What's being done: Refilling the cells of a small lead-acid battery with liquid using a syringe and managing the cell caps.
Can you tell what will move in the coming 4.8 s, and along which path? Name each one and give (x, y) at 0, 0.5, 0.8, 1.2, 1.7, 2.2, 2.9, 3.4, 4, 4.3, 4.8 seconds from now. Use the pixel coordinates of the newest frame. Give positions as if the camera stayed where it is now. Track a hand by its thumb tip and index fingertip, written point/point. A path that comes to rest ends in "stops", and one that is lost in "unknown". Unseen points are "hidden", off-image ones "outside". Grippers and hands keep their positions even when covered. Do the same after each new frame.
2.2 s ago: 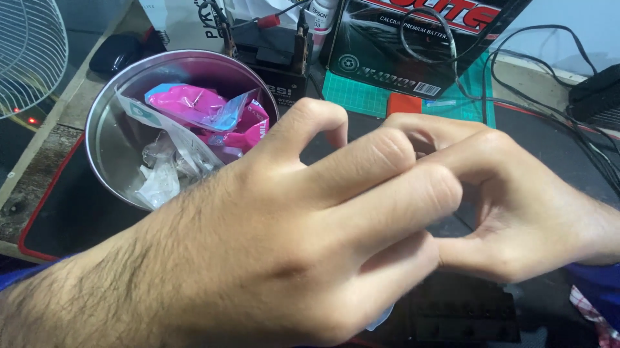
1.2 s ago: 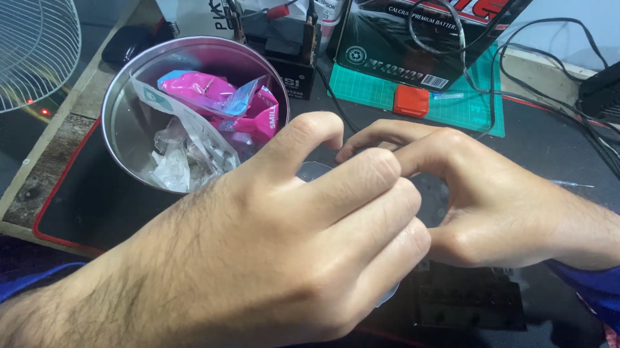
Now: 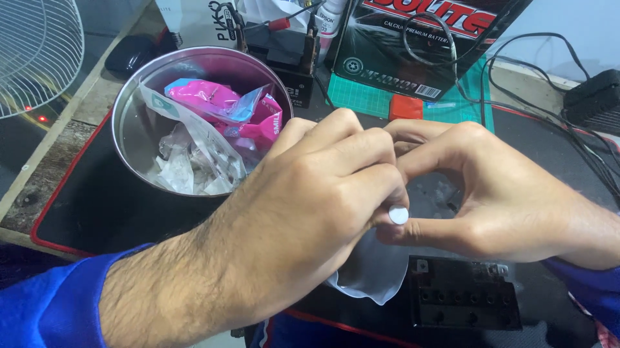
large syringe with white plunger and blue tip: (393, 213) (410, 211) (405, 204) (399, 200) (398, 208) (395, 212) (395, 202) (400, 209) (411, 213) (398, 205) (406, 206)
left hand: (383, 205)/(389, 206) (389, 207)/(401, 199) (397, 215)/(393, 192) (397, 209)/(390, 197) (401, 217)/(395, 213) (397, 220)/(393, 225) (395, 206)/(390, 202) (398, 211)/(394, 211) (411, 220)/(409, 205) (404, 215)/(395, 207) (408, 217)/(400, 214)
right hand: (369, 234)/(393, 230) (366, 231)/(404, 233) (366, 224)/(395, 233) (378, 228)/(382, 221) (375, 232)/(376, 224) (371, 232)/(392, 232) (370, 224)/(392, 224) (374, 232)/(397, 232) (376, 230)/(410, 226) (369, 230)/(368, 227) (378, 224)/(399, 228)

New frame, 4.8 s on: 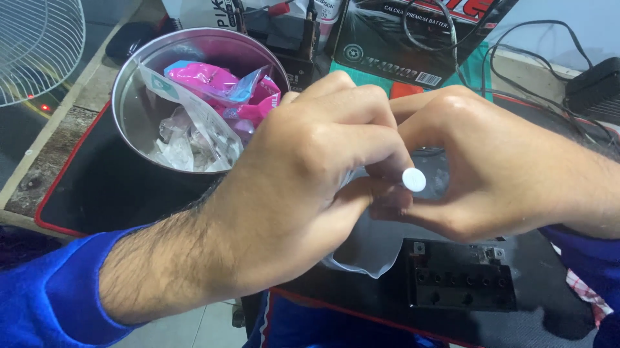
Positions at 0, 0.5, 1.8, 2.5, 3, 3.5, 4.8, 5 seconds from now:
large syringe with white plunger and blue tip: (403, 183) (405, 182) (397, 187) (400, 173) (501, 171) outside outside outside
left hand: (404, 193)/(397, 187) (402, 184)/(399, 184) (401, 195)/(394, 182) (362, 257)/(348, 241) outside (450, 319)/(413, 248) (417, 294)/(408, 233) (419, 295)/(409, 234)
right hand: (375, 203)/(396, 206) (380, 197)/(391, 198) (372, 220)/(394, 208) (382, 213)/(384, 196) (496, 226)/(458, 159) outside outside outside

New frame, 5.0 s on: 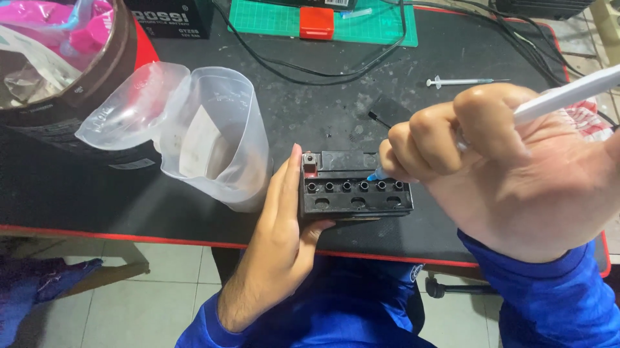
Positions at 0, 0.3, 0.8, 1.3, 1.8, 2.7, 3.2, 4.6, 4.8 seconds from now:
large syringe with white plunger and blue tip: (477, 133) (472, 131) (451, 133) (429, 144) (478, 147) (459, 141) (473, 146) (467, 137) (509, 141)

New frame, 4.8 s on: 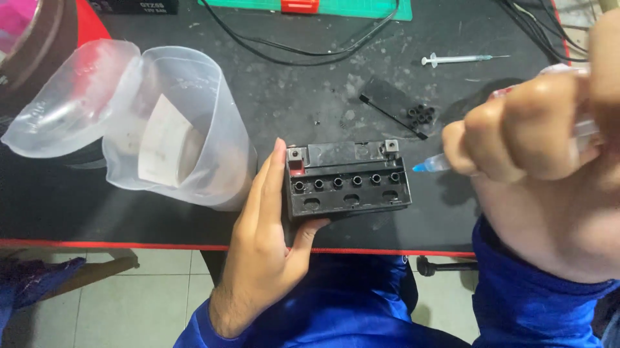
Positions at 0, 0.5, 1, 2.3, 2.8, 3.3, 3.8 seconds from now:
large syringe with white plunger and blue tip: (542, 138) (510, 140) (485, 155) (503, 152) (502, 141) (420, 153) (347, 152)
right hand: outside/(597, 133) (581, 138)/(553, 141) (606, 152)/(551, 141) (595, 109)/(570, 128) (591, 109)/(555, 129) (509, 121)/(497, 178) (407, 131)/(386, 144)

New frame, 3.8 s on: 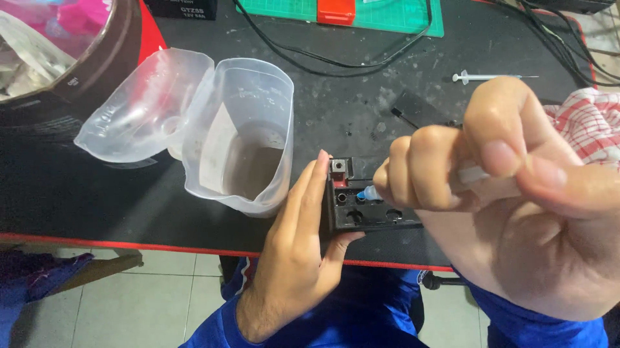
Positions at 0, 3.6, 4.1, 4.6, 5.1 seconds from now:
right hand: (532, 164)/(495, 173) (234, 81)/(238, 54) (214, 82)/(220, 68) (238, 45)/(253, 61) (238, 79)/(224, 72)

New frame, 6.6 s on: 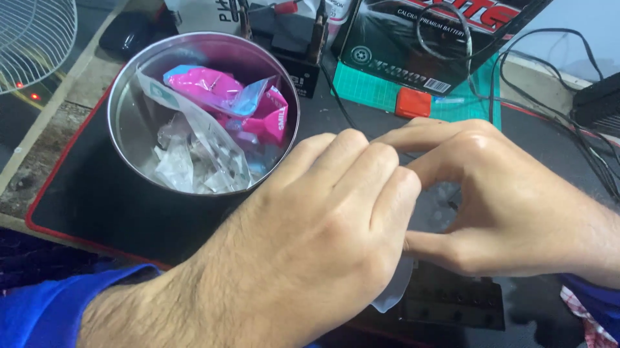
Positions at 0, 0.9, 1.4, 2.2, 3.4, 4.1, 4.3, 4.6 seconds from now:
large syringe with white plunger and blue tip: hidden (394, 213) (402, 221) (395, 222) (402, 218) (407, 217) stops
left hand: (367, 187)/(379, 210) (380, 225)/(384, 207) (367, 205)/(406, 201) (386, 216)/(386, 217) (393, 218)/(391, 227) (404, 213)/(400, 219) (401, 234)/(399, 223) (396, 216)/(393, 229)
right hand: (381, 234)/(389, 231) (374, 236)/(402, 222) (373, 227)/(387, 221) (378, 228)/(371, 232) (376, 229)/(411, 240) (391, 228)/(425, 236) (382, 229)/(406, 236) (390, 232)/(395, 237)

